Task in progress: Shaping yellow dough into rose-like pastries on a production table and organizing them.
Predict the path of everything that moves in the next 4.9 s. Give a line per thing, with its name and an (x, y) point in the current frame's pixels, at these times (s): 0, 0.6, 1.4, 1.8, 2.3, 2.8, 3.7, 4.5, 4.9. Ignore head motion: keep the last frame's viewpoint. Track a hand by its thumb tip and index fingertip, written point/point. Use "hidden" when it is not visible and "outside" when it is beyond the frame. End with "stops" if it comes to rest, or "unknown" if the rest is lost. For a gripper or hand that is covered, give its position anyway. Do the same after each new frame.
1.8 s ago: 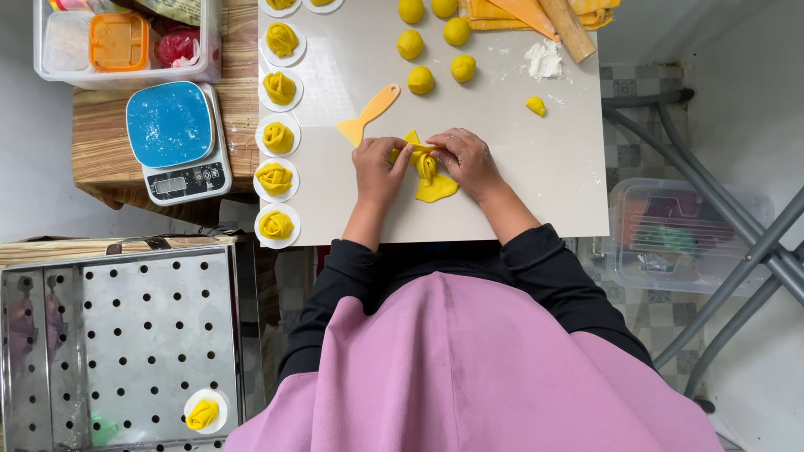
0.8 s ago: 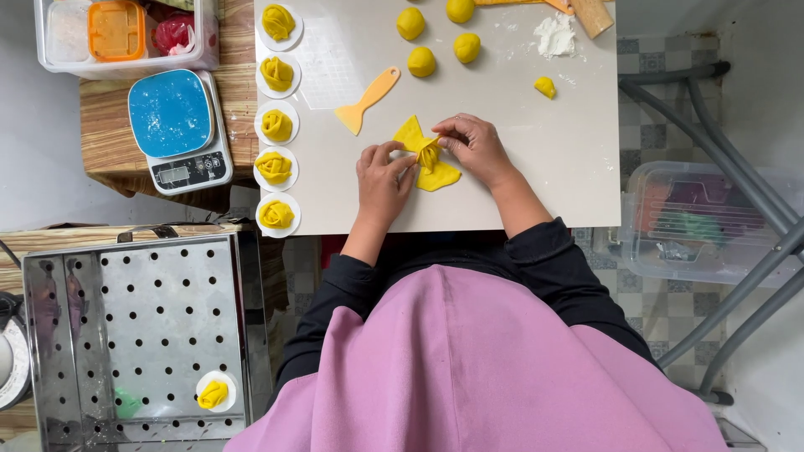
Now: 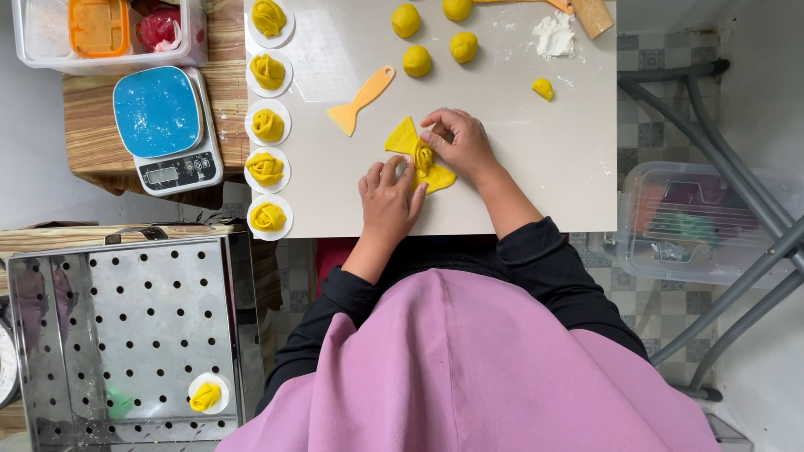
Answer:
left hand: (425, 185)/(413, 162) (443, 201)/(413, 166) (413, 135)/(424, 137) (410, 140)/(424, 142) (421, 147)/(428, 143) (422, 151)/(429, 142) (414, 190)/(398, 161) (434, 232)/(416, 187) (443, 231)/(416, 186)
right hand: (422, 132)/(424, 128) (427, 130)/(429, 135) (434, 140)/(431, 134) (430, 145)/(432, 135) (434, 139)/(437, 133) (435, 144)/(446, 109) (446, 186)/(455, 172) (431, 209)/(433, 166) (424, 217)/(438, 169)

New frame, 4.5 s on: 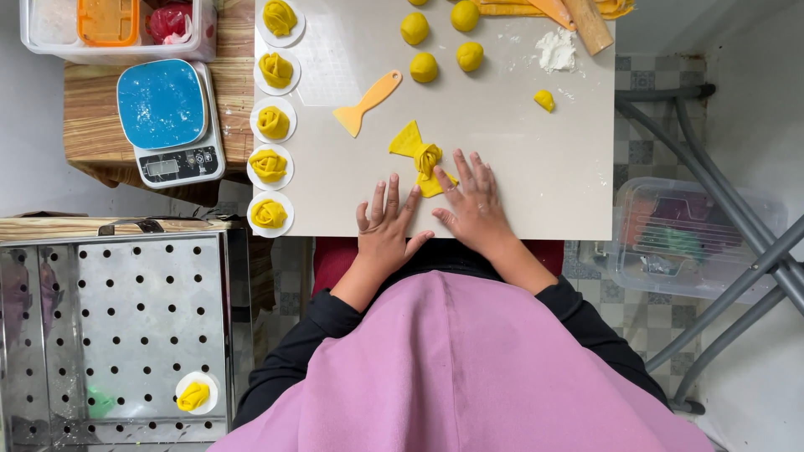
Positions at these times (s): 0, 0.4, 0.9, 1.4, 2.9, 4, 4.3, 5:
left hand: (433, 235)/(417, 189) (442, 234)/(417, 188) (446, 240)/(428, 186) (452, 241)/(440, 185) (432, 236)/(411, 187) (420, 184)/(377, 136) (416, 183)/(377, 138) (404, 175)/(400, 161)
right hand: (431, 212)/(435, 170) (423, 220)/(439, 173) (426, 220)/(446, 170) (435, 213)/(459, 163) (423, 236)/(418, 191) (454, 185)/(459, 181) (448, 184)/(456, 184) (436, 182)/(434, 169)

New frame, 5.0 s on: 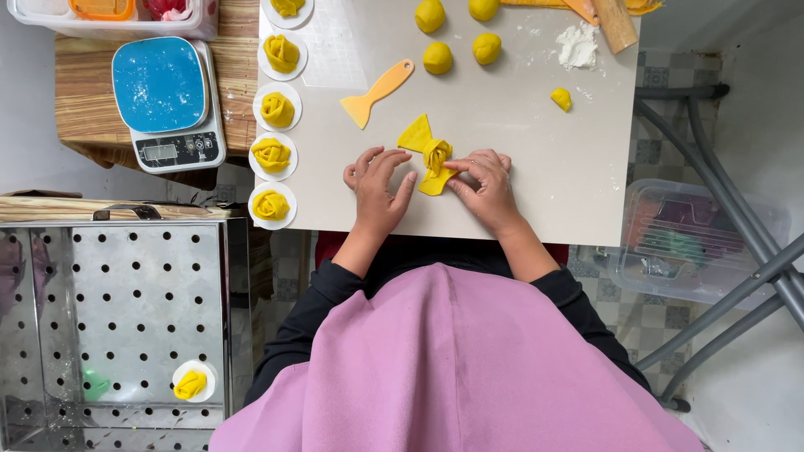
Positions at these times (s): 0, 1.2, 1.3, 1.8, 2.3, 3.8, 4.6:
left hand: (414, 172)/(410, 158) (423, 178)/(420, 175) (421, 172)/(419, 168) (420, 158)/(417, 152) (415, 152)/(416, 147) (427, 180)/(429, 159) (443, 184)/(422, 127)
right hand: (447, 181)/(446, 168) (447, 158)/(459, 156) (449, 154)/(459, 152) (456, 145)/(458, 144) (458, 135)/(455, 135) (464, 146)/(452, 145) (440, 132)/(415, 125)

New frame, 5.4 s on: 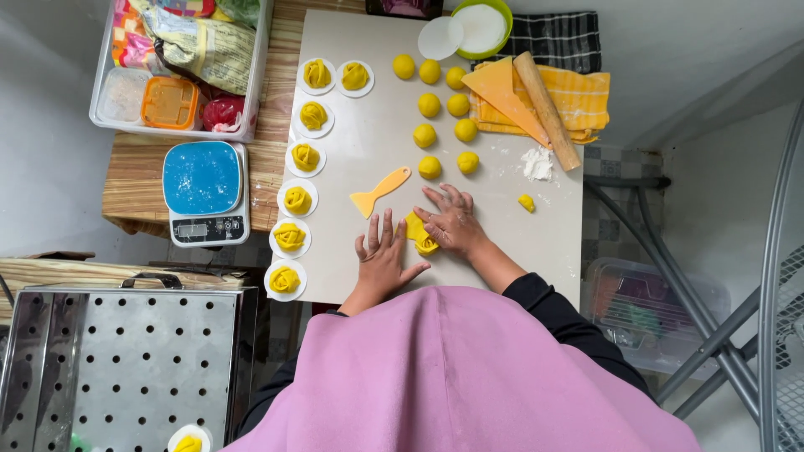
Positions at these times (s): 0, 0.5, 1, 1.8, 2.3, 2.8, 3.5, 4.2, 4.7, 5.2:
left hand: (428, 266)/(405, 223) (424, 263)/(396, 223) (407, 247)/(387, 218) (412, 247)/(411, 244) (423, 267)/(420, 242) (433, 281)/(436, 255) (424, 280)/(429, 271) (436, 268)/(425, 233) (440, 270)/(430, 234) (427, 269)/(428, 232)
right hand: (427, 228)/(413, 212) (423, 209)/(414, 200) (413, 214)/(419, 213) (417, 216)/(415, 215) (418, 226)/(422, 225) (418, 221)/(431, 231) (436, 238)/(430, 233) (446, 258)/(443, 240) (448, 253)/(442, 235) (452, 252)/(438, 237)

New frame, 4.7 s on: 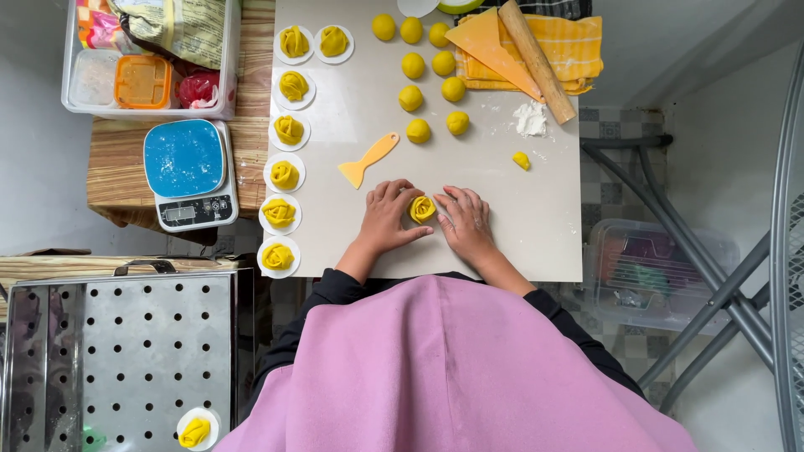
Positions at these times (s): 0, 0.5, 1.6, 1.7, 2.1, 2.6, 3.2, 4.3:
left hand: (434, 232)/(421, 197) (421, 234)/(420, 195) (429, 233)/(415, 191) (428, 236)/(409, 191) (399, 248)/(375, 206) (383, 220)/(382, 225) (422, 236)/(414, 199) (432, 233)/(422, 202)
right hand: (441, 216)/(435, 199) (445, 214)/(430, 200) (442, 218)/(438, 194) (445, 225)/(450, 194) (525, 227)/(514, 214) (451, 215)/(459, 200) (439, 214)/(427, 201) (443, 212)/(429, 203)

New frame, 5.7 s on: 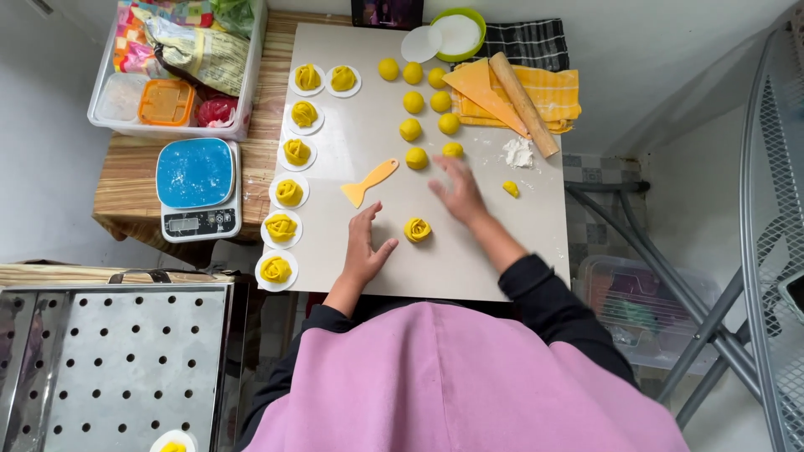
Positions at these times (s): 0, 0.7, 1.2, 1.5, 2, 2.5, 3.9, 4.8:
yellow dough rose: (417, 230) (417, 230) (417, 230) (417, 230) (417, 230) (417, 230) (404, 232) (402, 220)
small orange plastic scraper: (371, 182) (371, 182) (371, 182) (371, 182) (371, 182) (374, 176) (425, 230) (423, 221)
round white paper liner: hidden hidden (451, 30) (450, 28) (409, 123) (364, 198) (365, 197) (402, 223)
left hand: (398, 241)/(378, 203) (362, 218)/(351, 197) (364, 211)/(354, 191) (364, 212)/(356, 191) (378, 210)/(366, 187) (364, 197)/(361, 199) (352, 202)/(352, 187) (382, 215)/(396, 208)
right hand: (428, 182)/(434, 157) (458, 30)/(459, 22) (454, 38)/(468, 31) (465, 26)/(464, 23) (427, 121)/(431, 100) (389, 174)/(381, 165) (430, 227)/(431, 225) (428, 210)/(428, 213)

